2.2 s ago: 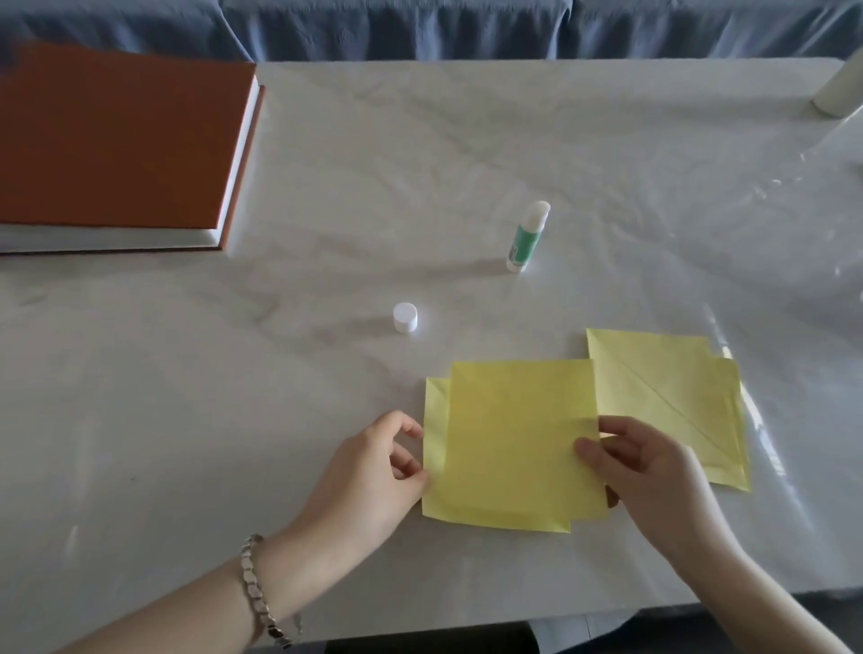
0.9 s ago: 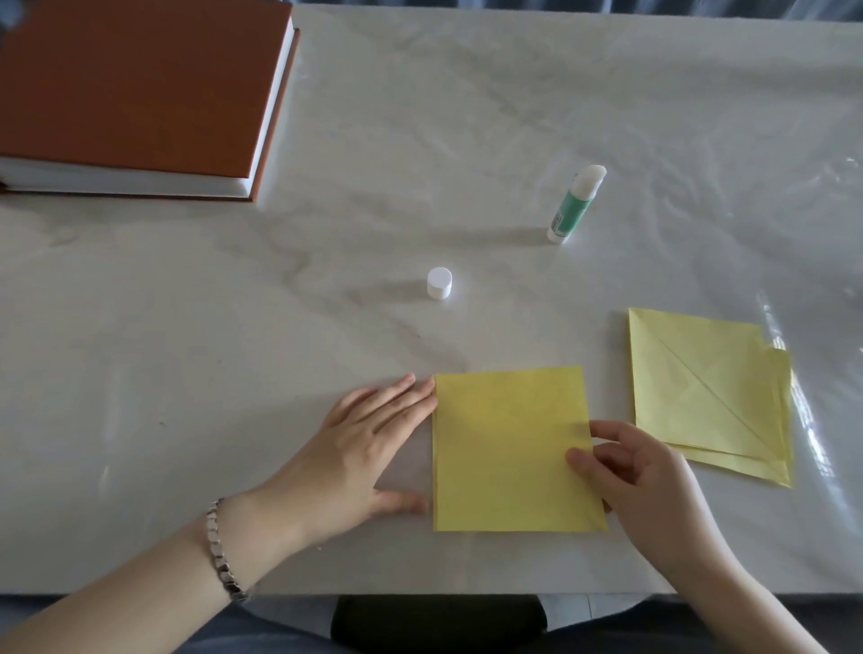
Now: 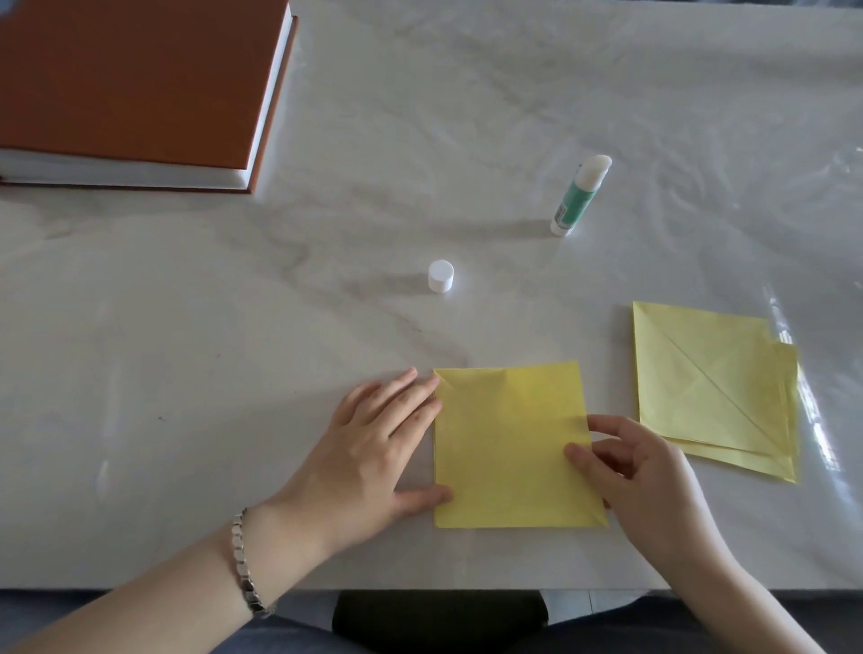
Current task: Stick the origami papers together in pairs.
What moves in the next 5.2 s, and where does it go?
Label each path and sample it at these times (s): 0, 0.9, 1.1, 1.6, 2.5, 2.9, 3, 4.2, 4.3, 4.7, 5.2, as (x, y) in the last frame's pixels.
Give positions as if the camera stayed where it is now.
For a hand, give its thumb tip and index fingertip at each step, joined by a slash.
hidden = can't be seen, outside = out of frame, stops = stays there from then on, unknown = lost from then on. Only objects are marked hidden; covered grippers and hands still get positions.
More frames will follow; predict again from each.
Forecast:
left hand: (452, 485)/(432, 402) (448, 483)/(432, 404) (447, 485)/(441, 414) (472, 449)/(442, 426) (485, 453)/(465, 396) (488, 447)/(461, 387) (486, 449)/(457, 386) (530, 431)/(513, 379) (515, 446)/(499, 387) (517, 481)/(492, 388) (521, 485)/(473, 386)
right hand: (562, 445)/(565, 423) (558, 446)/(561, 429) (560, 445)/(562, 427) (559, 444)/(562, 428) (558, 392)/(571, 385) (503, 427)/(482, 389) (492, 428)/(474, 384) (570, 422)/(558, 380) (568, 422)/(558, 381) (533, 451)/(527, 395) (526, 423)/(518, 375)

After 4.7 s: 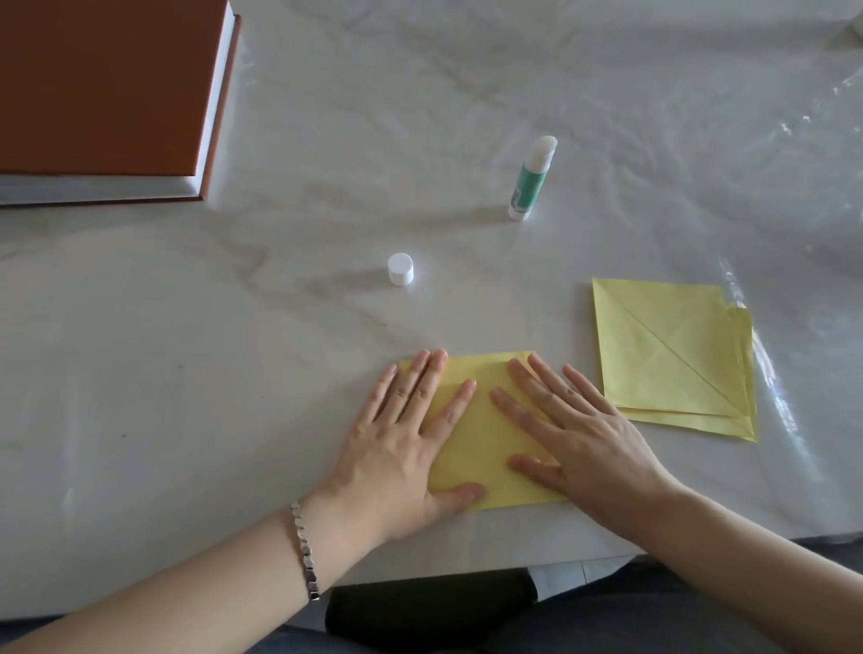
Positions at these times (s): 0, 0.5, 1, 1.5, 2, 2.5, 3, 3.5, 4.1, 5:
yellow origami paper: (477, 430) (476, 429) (482, 426) (487, 441) (480, 396) (482, 426) (479, 413) (481, 413) (489, 419) (475, 423)
left hand: (487, 465)/(461, 376) (492, 469)/(443, 376) (490, 466)/(437, 379) (479, 364)/(478, 355) (420, 356)/(419, 361) (429, 408)/(437, 370) (435, 405)/(439, 364) (455, 413)/(446, 365) (502, 447)/(489, 365) (447, 434)/(417, 369)
right hand: (502, 434)/(495, 380) (493, 407)/(486, 361) (501, 483)/(468, 441) (503, 476)/(469, 464) (546, 350)/(548, 321) (537, 356)/(524, 342) (454, 402)/(446, 358) (515, 400)/(512, 359) (524, 440)/(518, 397) (517, 383)/(521, 353)

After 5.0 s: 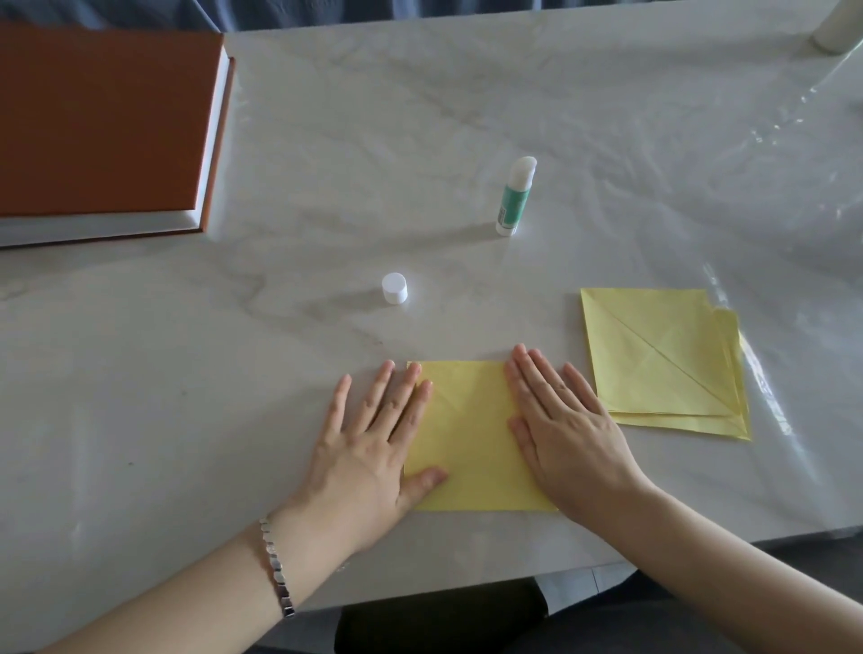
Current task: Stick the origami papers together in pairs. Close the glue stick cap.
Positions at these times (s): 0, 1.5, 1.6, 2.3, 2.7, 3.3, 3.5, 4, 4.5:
green and white glue stick: (515, 197) (562, 208) (565, 212) (533, 232) (535, 236) (519, 266) (527, 246) (520, 257) (522, 266)
white glue stick cap: (394, 287) hidden hidden (445, 354) (435, 363) (423, 375) hidden hidden hidden
left hand: (446, 447)/(415, 385) (414, 237)/(421, 251) (459, 239)/(466, 239) (461, 221)/(460, 304) (459, 218)/(481, 313) (465, 259)/(463, 322) (477, 233)/(459, 314) (462, 241)/(458, 311) (456, 248)/(449, 329)
right hand: (512, 394)/(516, 365) (522, 224)/(524, 219) (532, 215)/(528, 208) (499, 234)/(506, 233) (504, 247)/(509, 244) (464, 289)/(492, 261) (503, 252)/(491, 270) (489, 274)/(487, 281) (501, 270)/(485, 284)

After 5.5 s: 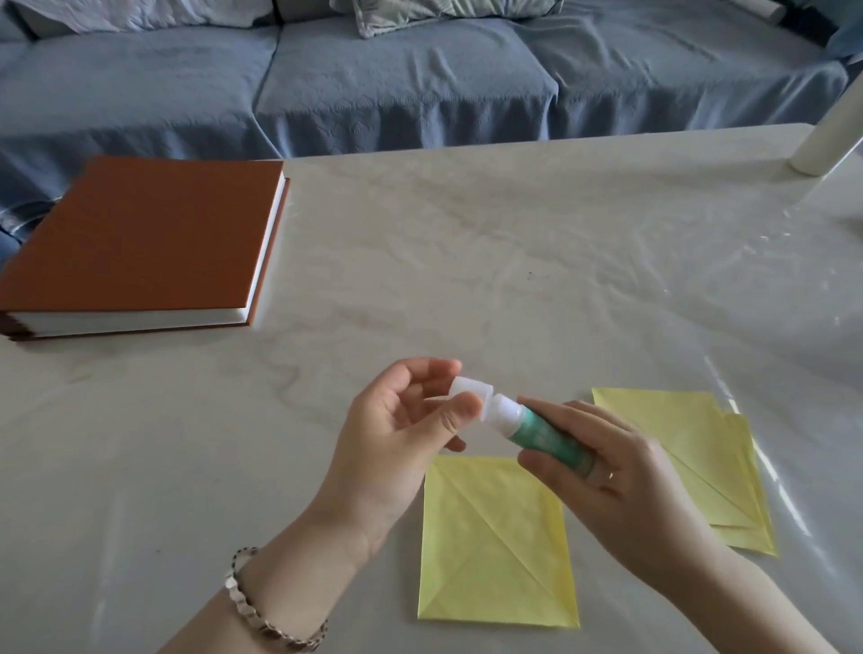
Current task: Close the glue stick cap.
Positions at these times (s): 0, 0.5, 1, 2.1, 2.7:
green and white glue stick: (546, 437) (550, 439) (545, 462) (496, 417) (401, 333)
white glue stick cap: (471, 396) (488, 414) (476, 447) (450, 392) (401, 314)
left hand: (478, 398)/(466, 364) (512, 431)/(487, 389) (509, 458)/(476, 440) (498, 373)/(471, 378) (415, 323)/(406, 290)
right hand: (520, 456)/(500, 406) (524, 461)/(510, 392) (510, 494)/(503, 418) (469, 436)/(490, 406) (451, 396)/(447, 373)

